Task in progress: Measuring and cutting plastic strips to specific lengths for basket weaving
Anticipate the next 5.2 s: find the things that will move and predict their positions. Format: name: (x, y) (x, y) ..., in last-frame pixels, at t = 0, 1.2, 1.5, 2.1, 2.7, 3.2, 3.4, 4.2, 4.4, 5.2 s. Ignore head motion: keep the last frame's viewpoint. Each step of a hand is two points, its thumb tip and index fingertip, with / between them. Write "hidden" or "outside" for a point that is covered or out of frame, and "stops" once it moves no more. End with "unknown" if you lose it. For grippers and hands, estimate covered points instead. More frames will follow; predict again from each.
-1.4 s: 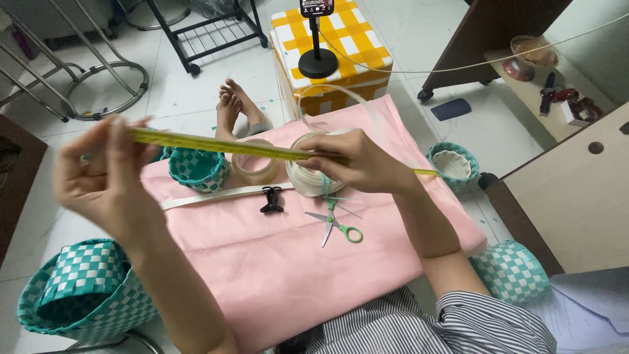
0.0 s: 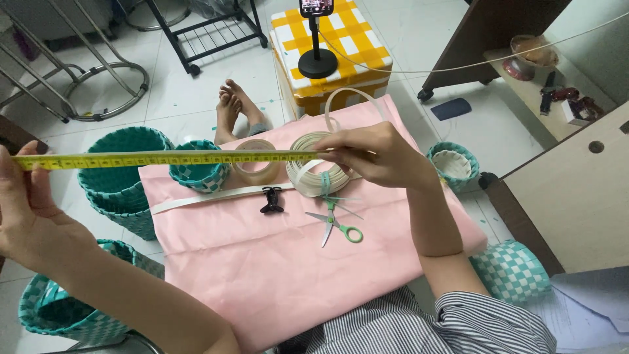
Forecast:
yellow measuring tape: (226, 157) (245, 149) (244, 150) (255, 155) (287, 162) (294, 170) (293, 170) (270, 162) (269, 169) (275, 183)
white plastic strip: hidden (201, 140) (200, 142) (171, 141) (223, 153) (223, 159) (212, 153) (219, 161) (235, 162) (208, 170)
left hand: (4, 167)/(11, 148) (92, 134)/(87, 129) (83, 137)/(81, 131) (119, 139)/(94, 131) (302, 161)/(291, 157) (298, 159)/(289, 169) (291, 160)/(280, 172) (209, 156)/(214, 159) (223, 156)/(227, 143) (236, 188)/(235, 201)
right hand: (331, 160)/(318, 150) (318, 154)/(305, 152) (322, 156)/(308, 153) (321, 157)/(305, 153) (304, 155)/(292, 165) (305, 160)/(291, 169) (308, 175)/(290, 171) (324, 158)/(315, 160) (317, 162)/(308, 165) (329, 173)/(317, 170)

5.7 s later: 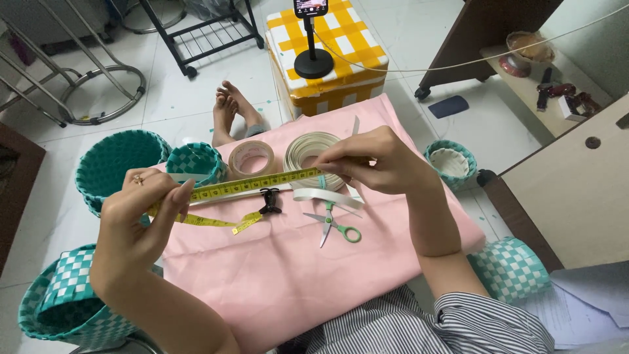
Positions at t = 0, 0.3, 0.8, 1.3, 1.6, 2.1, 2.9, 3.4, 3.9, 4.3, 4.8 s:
yellow measuring tape: (255, 183) (256, 179) (256, 170) (288, 180) (288, 174) (282, 174) (272, 170) (295, 172) (295, 168) (298, 165) (291, 164)
white plastic strip: (184, 178) (204, 179) (207, 163) (145, 159) (136, 159) (130, 157) (108, 168) (105, 182) (100, 167) (97, 166) (92, 168)
left hand: (193, 189)/(190, 208) (198, 183)/(190, 204) (197, 147)/(189, 122) (289, 168)/(281, 178) (271, 166)/(266, 182) (264, 164)/(259, 181) (227, 167)/(238, 171) (283, 169)/(281, 162) (289, 162)/(285, 175) (285, 165)/(280, 169) (280, 161)/(273, 169)
right hand: (329, 172)/(321, 165) (327, 170)/(319, 163) (307, 165)/(297, 162) (298, 173)/(287, 176) (318, 167)/(307, 167) (316, 166)/(303, 168) (317, 158)/(306, 163) (310, 163)/(299, 168) (308, 164)/(296, 167) (293, 55)/(301, 22) (307, 34)/outside

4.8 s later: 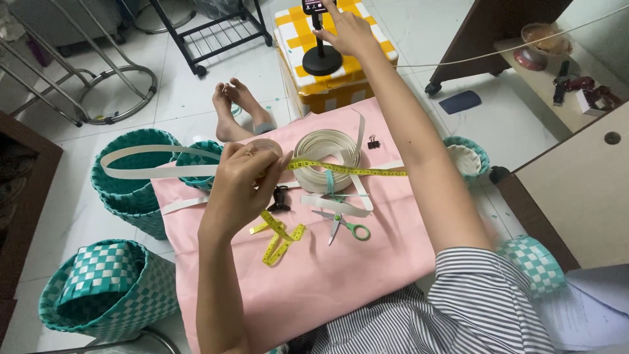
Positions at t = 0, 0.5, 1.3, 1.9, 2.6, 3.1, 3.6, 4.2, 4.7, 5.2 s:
green-handled scissors: (338, 218) (338, 218) (338, 218) (338, 218) (338, 218) (338, 218) (338, 218) (348, 257) stops
right hand: (315, 31)/outside (320, 29)/outside (322, 33)/outside (322, 31)/outside (325, 30)/outside (321, 21)/(328, 2) (355, 270)/(345, 248) (347, 262)/(339, 231) (368, 270)/(362, 248) (375, 262)/(365, 240)

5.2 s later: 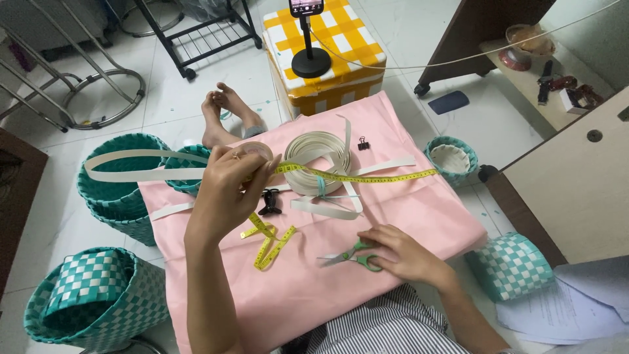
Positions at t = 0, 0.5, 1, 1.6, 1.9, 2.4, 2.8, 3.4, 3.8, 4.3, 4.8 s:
yellow measuring tape: (290, 167) (292, 170) (296, 165) (299, 161) (298, 161) (298, 159) (298, 161) (284, 149) (301, 162) (302, 174) (304, 179)
white plastic strip: (88, 171) (92, 171) (97, 177) (101, 185) (101, 186) (100, 187) (99, 188) (114, 209) (118, 209) (122, 213) (122, 213)
green-handled scissors: (348, 256) (318, 226) (296, 204) (297, 199) (296, 199) (296, 199) (296, 200) (294, 206) (301, 207) (302, 213) (302, 214)
left hand: (274, 161)/(273, 175) (279, 164)/(276, 180) (283, 157)/(277, 177) (279, 158)/(281, 180) (279, 156)/(280, 180) (279, 155)/(277, 180) (281, 155)/(277, 182) (266, 149)/(262, 134) (273, 182)/(283, 189) (266, 199)/(286, 193) (271, 201)/(291, 199)
right hand: (371, 260)/(360, 238) (310, 251)/(300, 235) (292, 239)/(282, 210) (293, 230)/(285, 207) (292, 231)/(286, 206) (291, 231)/(285, 207) (291, 231)/(286, 210) (292, 238)/(291, 218) (299, 241)/(295, 219) (305, 249)/(298, 225) (302, 251)/(297, 226)

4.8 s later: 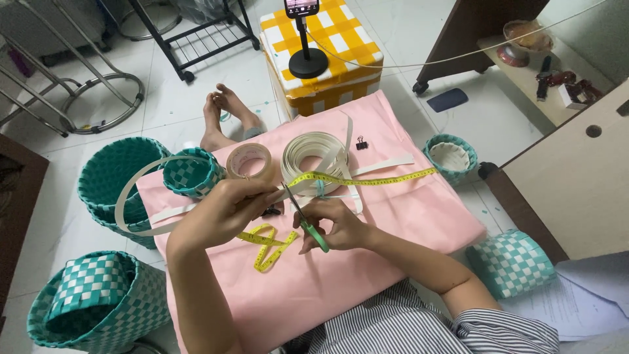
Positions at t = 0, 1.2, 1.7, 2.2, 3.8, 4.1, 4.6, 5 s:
yellow measuring tape: (302, 177) (310, 182) (314, 185) (315, 191) (298, 261) stops
white plastic strip: (119, 212) (119, 211) (121, 210) (116, 210) (185, 205) (272, 202) (276, 208) (273, 213)
green-handled scissors: (300, 212) (303, 215) (306, 213) (305, 212) (312, 251) stops
left hand: (269, 199)/(288, 197) (278, 202)/(292, 208) (282, 206)/(297, 208) (276, 203)/(288, 206) outside (154, 214)/(154, 217) (162, 223)/(163, 226) (156, 183)/(134, 171)
right hand: (300, 249)/(295, 224) (302, 252)/(294, 226) (306, 253)/(295, 223) (298, 249)/(298, 225) (373, 187)/(367, 184) (381, 179)/(394, 184) (378, 183)/(383, 181) (369, 186)/(374, 183)

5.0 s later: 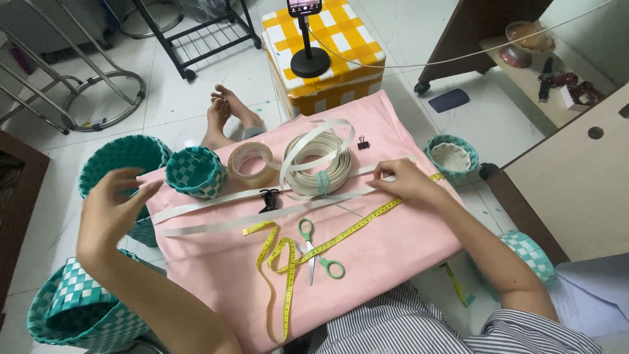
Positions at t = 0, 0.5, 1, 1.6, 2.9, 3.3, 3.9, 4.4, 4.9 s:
white plastic strip: (275, 213) (226, 226) stops
left hand: (160, 182)/(138, 171) (283, 228)/(288, 205) (293, 209)/(288, 204) (290, 197)/(279, 195) (196, 184)/(171, 175) (150, 182)/(131, 178) (184, 172)/(138, 182) (308, 193)/(310, 166) (333, 199)/(323, 178)
right hand: (371, 187)/(376, 184) (353, 182)/(349, 169) (325, 179)/(320, 166) (325, 215)/(321, 182) (332, 174)/(328, 167) (350, 170)/(357, 166) (359, 161)/(352, 147) (344, 163)/(351, 155) (353, 151)/(350, 149)

